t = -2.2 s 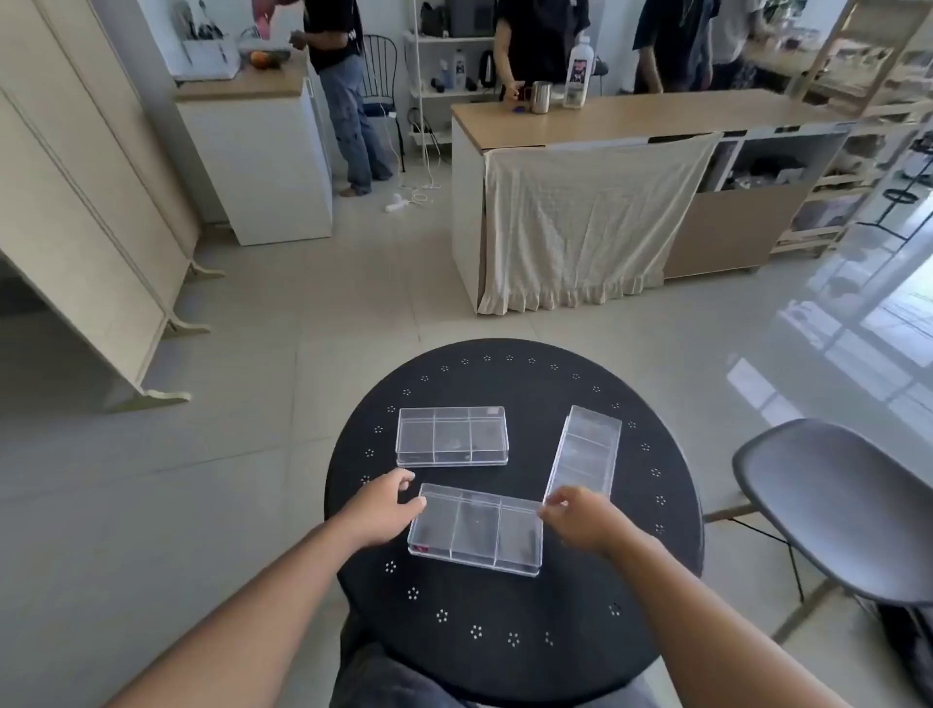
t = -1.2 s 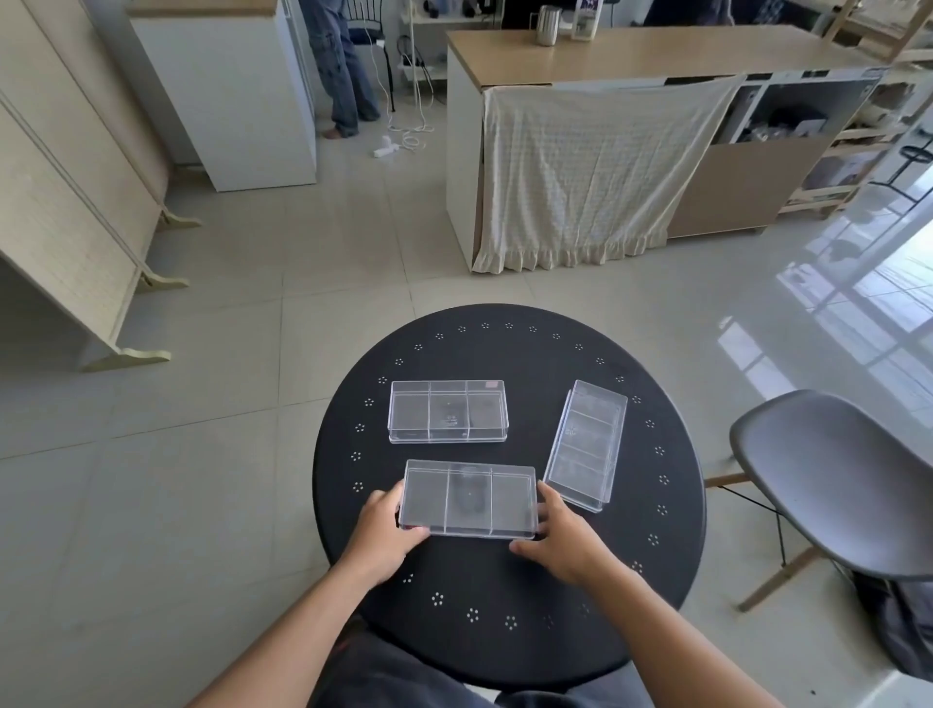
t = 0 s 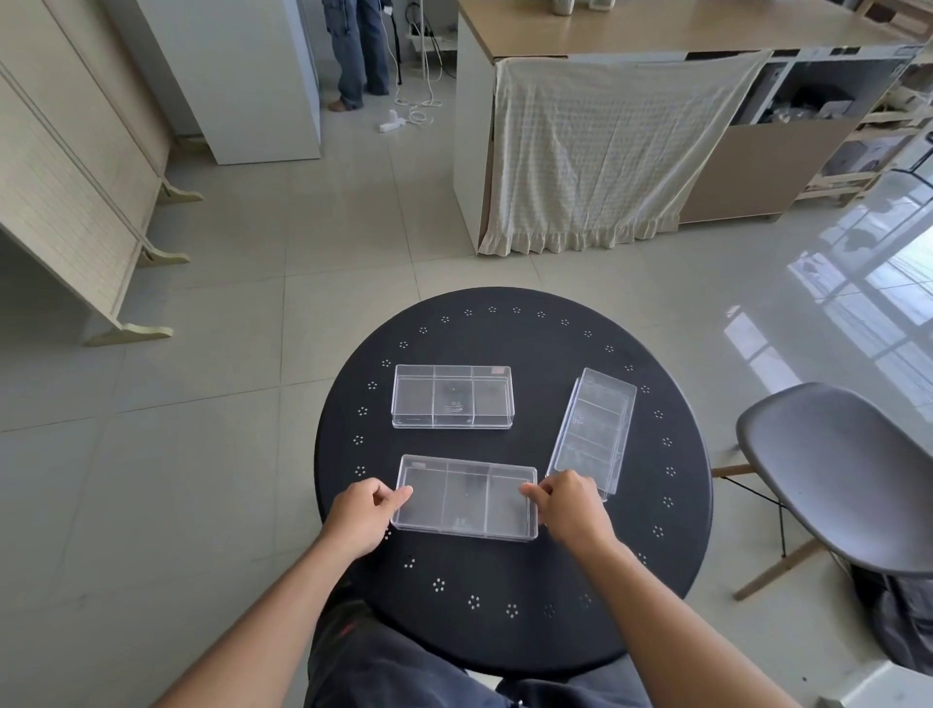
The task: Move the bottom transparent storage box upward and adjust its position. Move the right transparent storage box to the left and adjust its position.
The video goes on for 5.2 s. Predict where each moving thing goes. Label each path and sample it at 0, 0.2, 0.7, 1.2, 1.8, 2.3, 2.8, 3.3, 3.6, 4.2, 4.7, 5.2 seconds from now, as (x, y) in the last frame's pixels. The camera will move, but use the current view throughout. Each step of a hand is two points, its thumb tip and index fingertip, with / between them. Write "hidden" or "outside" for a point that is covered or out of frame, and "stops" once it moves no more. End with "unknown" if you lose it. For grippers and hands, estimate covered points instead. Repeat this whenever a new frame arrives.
clear plastic storage box: (593, 431) (593, 431) (593, 431) (593, 431) (593, 431) (593, 431) (599, 429) (605, 426) (605, 429) (609, 423) (612, 443) (608, 452)
left hand: (409, 486)/(392, 512) (410, 487)/(396, 497) (393, 442)/(381, 424) (401, 429)/(393, 396) (389, 383)/(393, 392) (406, 386)/(403, 369) (572, 472)/(587, 442) (571, 452)/(548, 412) (571, 458)/(542, 410) (544, 423)/(546, 394) (547, 425)/(548, 434) (549, 440)/(547, 418)
right hand: (527, 483)/(547, 517) (527, 483)/(545, 509) (512, 428)/(530, 416) (500, 424)/(520, 390) (498, 405)/(511, 374) (542, 384)/(543, 370) (616, 417)/(618, 392) (635, 442)/(649, 425) (635, 449)/(652, 425) (642, 453)/(674, 419) (670, 455)/(678, 424) (651, 477)/(660, 444)

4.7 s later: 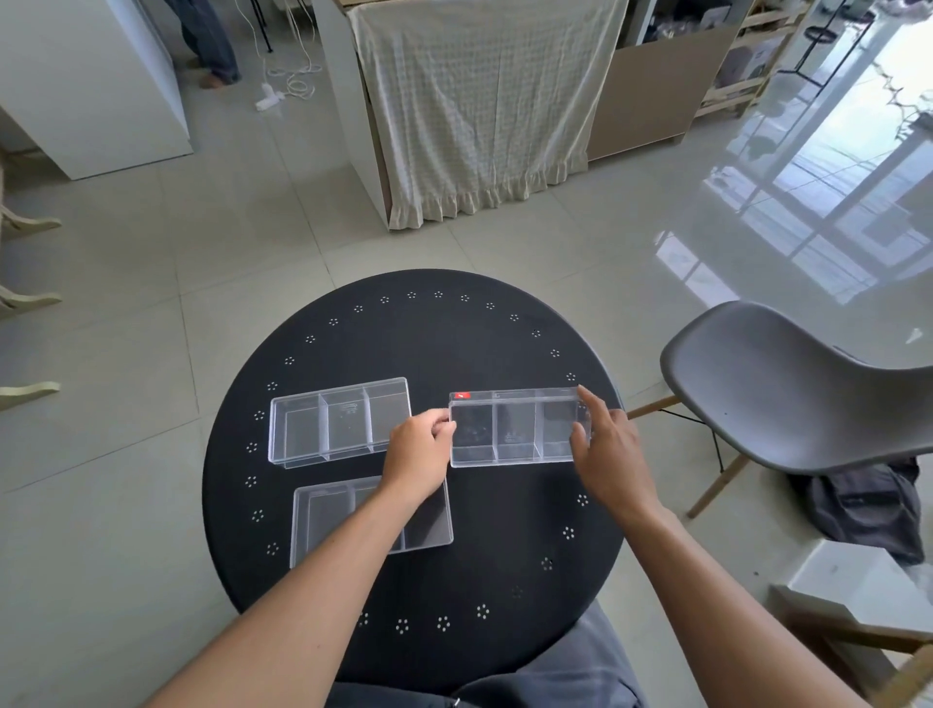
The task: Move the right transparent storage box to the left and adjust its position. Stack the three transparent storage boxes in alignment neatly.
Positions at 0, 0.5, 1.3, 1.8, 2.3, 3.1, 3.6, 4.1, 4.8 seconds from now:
clear plastic storage box: (340, 422) (340, 422) (338, 421) (337, 375) (338, 331) stops
clear plastic storage box: (518, 426) (516, 436) (510, 433) (510, 433) (510, 433) (510, 433) (506, 435) (513, 430) (425, 395)
left hand: (447, 423)/(452, 431) (452, 439)/(450, 413) (289, 455)/(295, 422) (297, 410)/(298, 376) (303, 356)/(301, 329) (337, 374)/(339, 348) (461, 448)/(461, 405) (477, 461)/(469, 425) (385, 423)/(379, 393)
right hand: (577, 426)/(583, 390) (563, 452)/(570, 413) (388, 447)/(392, 423) (377, 404)/(390, 370) (367, 359)/(387, 324) (409, 359)/(415, 337) (528, 425)/(530, 406) (535, 458)/(544, 424) (449, 422)/(454, 381)

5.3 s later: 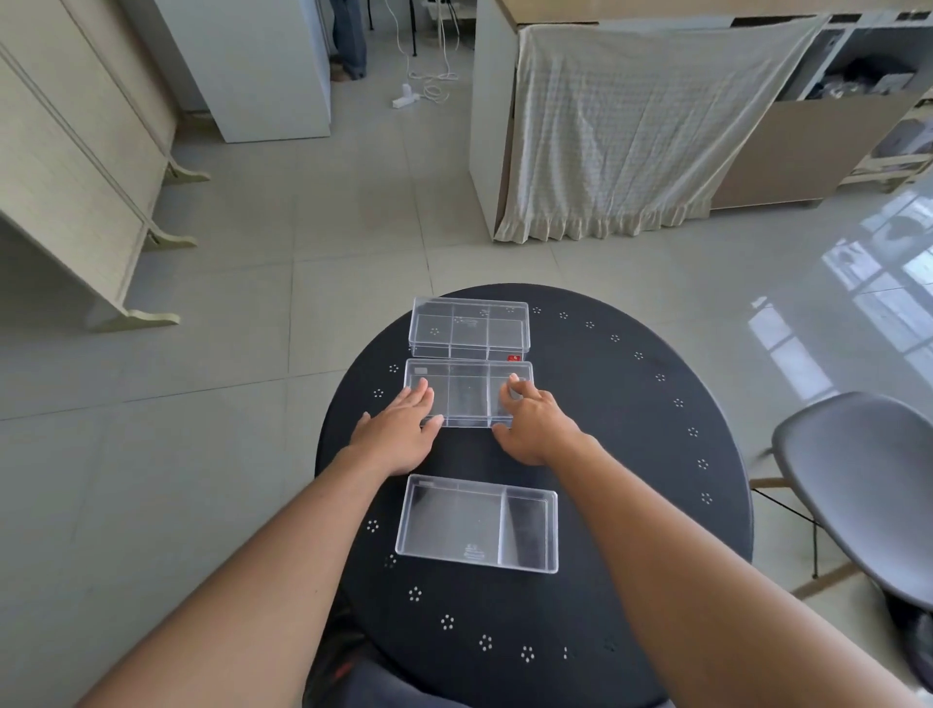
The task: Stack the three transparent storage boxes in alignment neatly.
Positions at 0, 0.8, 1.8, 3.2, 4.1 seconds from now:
clear plastic storage box: (478, 524) (478, 524) (462, 497) (464, 435) (462, 462)
left hand: (438, 413)/(431, 384) (433, 425)/(424, 386) (433, 497)/(420, 445) (403, 383)/(387, 363) (409, 368)/(408, 350)
right hand: (499, 424)/(505, 385) (500, 430)/(500, 388) (483, 513)/(496, 459) (502, 407)/(537, 374) (514, 376)/(534, 346)

